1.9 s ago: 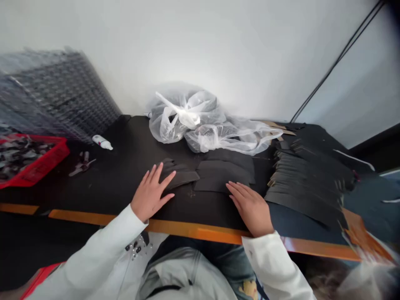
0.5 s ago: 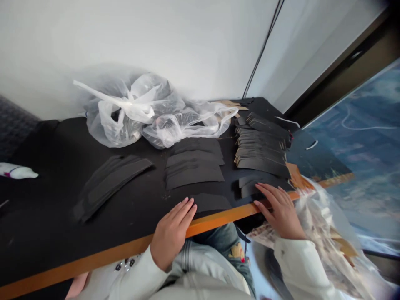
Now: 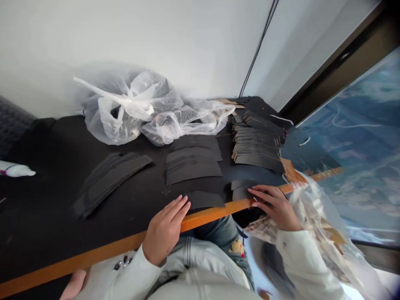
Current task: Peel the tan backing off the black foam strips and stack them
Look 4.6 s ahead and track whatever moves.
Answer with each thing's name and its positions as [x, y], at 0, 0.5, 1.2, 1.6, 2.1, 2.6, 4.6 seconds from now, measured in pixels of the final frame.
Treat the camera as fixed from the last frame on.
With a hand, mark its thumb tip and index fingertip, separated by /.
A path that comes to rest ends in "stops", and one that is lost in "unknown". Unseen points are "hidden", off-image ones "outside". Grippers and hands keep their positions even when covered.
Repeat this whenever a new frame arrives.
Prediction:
curved black foam strip: [255, 192] [264, 180] [206, 196] [207, 193] [198, 195] [227, 185] [183, 215]
left hand: [177, 214]/[191, 204] [180, 208]/[193, 200] [191, 234]/[190, 219] [174, 208]/[174, 219] [186, 207]/[185, 220] [158, 208]/[157, 221] [183, 213]/[171, 213]
right hand: [254, 200]/[248, 190] [256, 179]/[250, 175] [208, 199]/[199, 197] [209, 200]/[200, 202] [180, 218]/[192, 224] [263, 169]/[262, 182] unknown

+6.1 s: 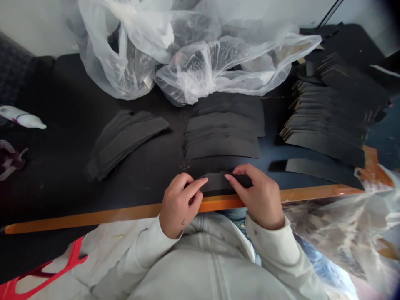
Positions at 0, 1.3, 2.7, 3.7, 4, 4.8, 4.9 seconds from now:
curved black foam strip: [216, 181] [207, 182] [221, 181] [218, 184] [218, 185] [218, 181] [219, 180]
left hand: [195, 186]/[208, 178] [181, 186]/[176, 168] [227, 222]/[239, 192] [224, 224]/[229, 193] [218, 213]/[218, 176] [225, 227]/[227, 182] [226, 229]/[228, 182]
right hand: [228, 174]/[234, 175] [227, 173]/[233, 175] [245, 177]/[248, 173] [238, 185]/[242, 184] [237, 186]/[237, 185] [237, 184]/[240, 172] [244, 180]/[253, 168]

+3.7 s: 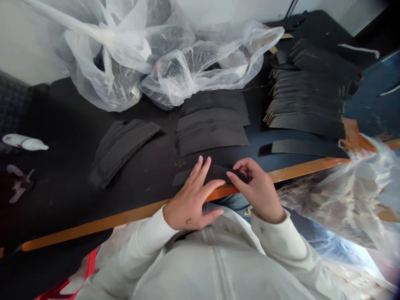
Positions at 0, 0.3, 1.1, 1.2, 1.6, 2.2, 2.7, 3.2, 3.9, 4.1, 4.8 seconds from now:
curved black foam strip: [211, 173] [211, 176] [209, 173] [210, 173] [210, 177] [210, 175] [209, 174] [207, 177] [132, 135] [144, 141] [147, 144]
curved black foam strip: [306, 148] [306, 148] [306, 148] [306, 148] [306, 148] [306, 148] [306, 148] [306, 148] [305, 148] [303, 150] [301, 173]
black base piece: hidden hidden hidden hidden hidden hidden hidden [212, 141] [212, 141] [212, 141] [217, 157]
left hand: [223, 210]/[223, 181] [216, 201]/[212, 168] [225, 213]/[221, 171] [226, 214]/[222, 172] [227, 217]/[227, 174] [229, 208]/[226, 172] [233, 210]/[232, 175] [209, 211]/[204, 181] [109, 164]/[122, 142] [146, 160]/[147, 145] [218, 197]/[215, 172]
right hand: [230, 172]/[235, 171] [230, 173]/[231, 173] [230, 172]/[231, 160] [235, 167]/[243, 155] [240, 175]/[246, 181] [240, 172]/[246, 182] [265, 171]/[266, 178] [218, 201]/[222, 176] [270, 155]/[279, 139] [272, 162]/[274, 145] [279, 180]/[269, 177]

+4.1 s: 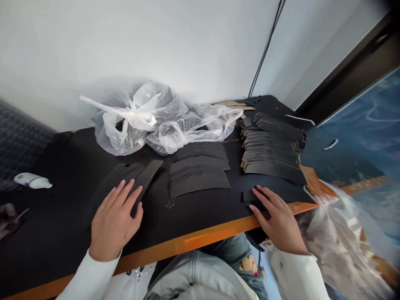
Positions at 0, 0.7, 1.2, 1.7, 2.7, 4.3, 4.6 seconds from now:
curved black foam strip: [277, 195] [275, 219] [232, 201] [190, 211] hidden [181, 218] [186, 226]
black base piece: [200, 182] [205, 198] [201, 193] stops
left hand: [140, 201]/[143, 187] [202, 243]/[200, 215] [195, 215]/[193, 227] [184, 218]/[186, 230] [158, 232]/[158, 241] [190, 214]/[186, 219] [191, 222]/[191, 224]
right hand: [253, 205]/[252, 189] [256, 225]/[245, 221] [219, 212]/[204, 209] [189, 222]/[194, 231] unknown

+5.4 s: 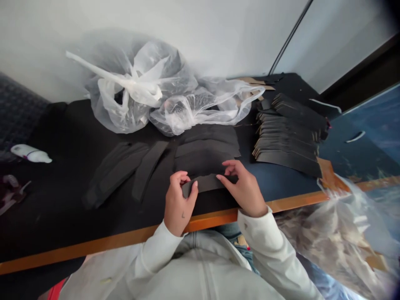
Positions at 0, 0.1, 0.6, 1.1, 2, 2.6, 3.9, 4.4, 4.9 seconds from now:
curved black foam strip: [208, 183] [207, 181] [207, 179] [207, 178] [201, 187] [200, 188] [208, 200] stops
left hand: [193, 183]/[187, 174] [194, 181]/[187, 172] [195, 180]/[188, 171] [195, 180]/[189, 171] [180, 190]/[174, 181] [176, 190]/[175, 184] [218, 247]/[219, 203] [218, 244]/[219, 203] [213, 238]/[218, 207]
right hand: [219, 174]/[222, 165] [219, 173]/[221, 166] [219, 172]/[221, 168] [219, 172]/[225, 165] [221, 177]/[224, 171] [220, 179]/[223, 172] [233, 192]/[238, 199] [262, 188]/[265, 192] [217, 219]/[217, 195]

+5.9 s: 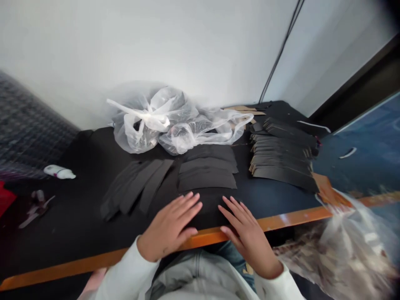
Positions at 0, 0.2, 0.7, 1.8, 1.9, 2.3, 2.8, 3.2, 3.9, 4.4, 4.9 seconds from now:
black base piece: [209, 203] [212, 203] [221, 204] [221, 204] [221, 204] [221, 204] [221, 204] [221, 204] [221, 204] [221, 204] hidden
curved black foam strip: [283, 176] [283, 176] [282, 181] [229, 201] [238, 200] [252, 221] [193, 220] [181, 209] [186, 218] [210, 216] [213, 202]
tan backing paper: hidden hidden hidden [203, 211] [205, 214] [220, 200] [222, 225] [248, 225] outside hidden hidden
left hand: [195, 228]/[200, 203] [210, 250]/[214, 214] [197, 226]/[205, 222] [186, 214]/[183, 230] [180, 220]/[177, 237] [185, 235]/[173, 217] [197, 216]/[188, 206] [181, 202]/[167, 198] [188, 219]/[179, 212] [198, 217]/[194, 209] [202, 201]/[196, 188]
right hand: [225, 224]/[219, 206] [256, 189]/[261, 172] [257, 180]/[257, 170] [253, 190]/[249, 201] [268, 187]/[263, 199] [285, 228]/[268, 238] [216, 232]/[211, 204] [257, 216]/[254, 216] outside [225, 212]/[229, 202] [223, 196]/[227, 194]

